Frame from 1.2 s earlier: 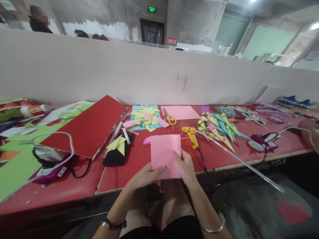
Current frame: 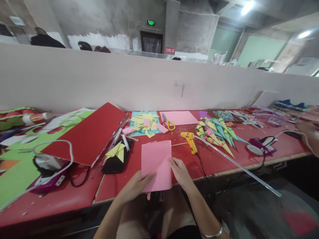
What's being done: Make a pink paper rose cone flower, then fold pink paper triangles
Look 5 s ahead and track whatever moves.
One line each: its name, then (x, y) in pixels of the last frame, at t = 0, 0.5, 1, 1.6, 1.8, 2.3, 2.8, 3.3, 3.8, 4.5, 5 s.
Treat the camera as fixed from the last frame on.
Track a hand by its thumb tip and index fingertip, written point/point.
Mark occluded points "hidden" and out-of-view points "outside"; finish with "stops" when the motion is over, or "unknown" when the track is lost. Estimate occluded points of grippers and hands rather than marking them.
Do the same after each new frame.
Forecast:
pink paper sheet: (157, 165) (154, 166) (152, 166) (151, 172) (150, 181) (153, 199) (159, 200) (163, 207) (159, 204) (156, 189) (158, 191)
left hand: (157, 173)/(153, 187) (156, 173)/(152, 188) (154, 174)/(151, 186) (152, 178)/(152, 187) (146, 173)/(147, 172) (157, 175)/(157, 180) (139, 175)/(139, 182) (161, 193)/(156, 193) (158, 180)/(149, 192) (151, 178)/(147, 186) (147, 174)/(146, 182)
right hand: (167, 158)/(169, 168) (167, 160)/(172, 171) (164, 164)/(169, 176) (162, 169)/(168, 180) (161, 175)/(173, 183) (156, 183)/(169, 188) (165, 188)/(181, 192) (166, 194)/(180, 196) (163, 180)/(162, 182) (164, 173)/(164, 178) (163, 172)/(164, 179)

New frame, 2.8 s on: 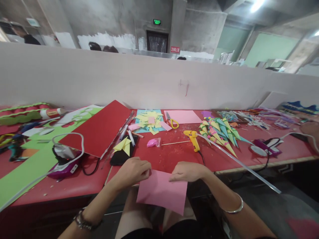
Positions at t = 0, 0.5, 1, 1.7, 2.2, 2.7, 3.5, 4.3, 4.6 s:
pink paper sheet: (162, 190) (166, 197) (163, 194) (160, 180) (162, 182) (167, 179) (161, 189) (166, 182) (162, 186)
left hand: (144, 167)/(144, 174) (164, 184)/(160, 184) (162, 172)/(153, 183) (155, 170)/(151, 178) (152, 166)/(151, 174) (148, 164)/(151, 156) (158, 169)/(155, 177) (159, 169)/(160, 173) (152, 170)/(154, 175)
right hand: (168, 180)/(183, 184) (169, 186)/(182, 188) (166, 173)/(165, 175) (168, 167)/(167, 171) (167, 165)/(168, 172) (173, 163)/(174, 170) (164, 168)/(162, 172) (165, 169)/(166, 174) (167, 170)/(168, 176)

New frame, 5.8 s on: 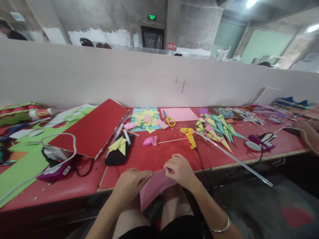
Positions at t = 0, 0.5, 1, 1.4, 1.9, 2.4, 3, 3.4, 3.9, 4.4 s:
pink paper sheet: (157, 185) (156, 179) (158, 181) (157, 171) (150, 169) (150, 171) (152, 172) (160, 171) (158, 171) (165, 175)
pink paper half sheet: hidden hidden hidden hidden hidden hidden hidden (138, 167) (139, 181) (142, 184)
left hand: (149, 174)/(148, 182) (147, 171)/(150, 173) (136, 166)/(137, 173) (146, 168)/(147, 170) (152, 174)/(150, 162) (149, 179)/(149, 160) (149, 172)/(151, 164) (134, 159)/(130, 153) (141, 148)/(144, 155) (146, 147)/(142, 159)
right hand: (168, 168)/(166, 172) (160, 169)/(160, 173) (165, 167)/(165, 174) (170, 155)/(169, 159) (145, 192)/(151, 172) (146, 187)/(149, 174) (155, 171)/(154, 157) (163, 155)/(161, 163) (162, 154)/(159, 161) (169, 152)/(167, 161)

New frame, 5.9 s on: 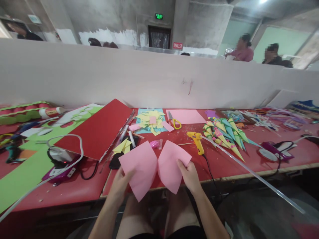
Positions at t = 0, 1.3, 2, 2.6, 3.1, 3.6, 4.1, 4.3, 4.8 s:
pink paper sheet: (172, 165) (171, 167) (170, 168) (169, 171) (168, 169) (166, 169) stops
pink paper half sheet: (140, 168) (129, 139) (133, 141) stops
left hand: (137, 163)/(135, 158) (129, 145)/(123, 140) (159, 173)/(166, 164) (162, 177)/(166, 162) (159, 175)/(166, 162) (163, 179)/(164, 160) (162, 179)/(164, 160) (162, 179)/(163, 160) (160, 183)/(164, 166)
right hand: (177, 159)/(173, 161) (178, 163)/(178, 154) (185, 171)/(172, 164) (182, 178)/(175, 180) (169, 168)/(174, 173) (166, 162)/(169, 167) (166, 161)/(169, 165) stops

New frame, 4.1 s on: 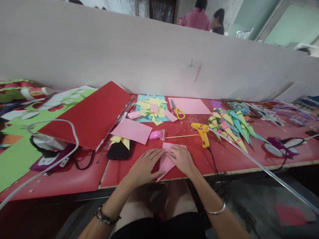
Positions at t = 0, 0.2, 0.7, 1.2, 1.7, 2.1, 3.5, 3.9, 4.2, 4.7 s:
left hand: (163, 171)/(165, 152) (163, 171)/(165, 152) (161, 175)/(166, 158) (160, 173)/(167, 158) (157, 175)/(166, 159) (155, 176)/(164, 156) (155, 175)/(164, 156) (157, 175)/(164, 156) (157, 177)/(164, 156) (156, 177)/(163, 154)
right hand: (167, 153)/(170, 157) (168, 153)/(169, 156) (167, 152)/(169, 155) (168, 151)/(169, 153) (168, 151)/(169, 153) (168, 150)/(168, 152) (185, 162)/(181, 156) (172, 176)/(165, 165) (169, 186)/(164, 172) (184, 162)/(182, 154)

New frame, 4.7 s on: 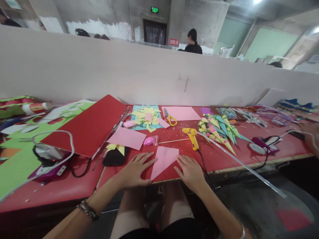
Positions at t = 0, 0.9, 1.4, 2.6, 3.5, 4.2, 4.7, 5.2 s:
pink paper sheet: (164, 160) (163, 171) (164, 168) (163, 164) (164, 163) (164, 163) (162, 168) (162, 167)
left hand: (150, 181)/(157, 159) (158, 178)/(163, 176) (151, 177)/(162, 172) (154, 168)/(148, 172) (157, 172)/(153, 175) (150, 170)/(158, 160) (149, 179)/(159, 176) (156, 178)/(157, 177)
right hand: (176, 165)/(175, 158) (169, 179)/(163, 173) (171, 175)/(165, 174) (168, 167)/(173, 172) (166, 170)/(168, 171) (167, 168)/(167, 167) (171, 175)/(162, 175) (166, 175)/(164, 175)

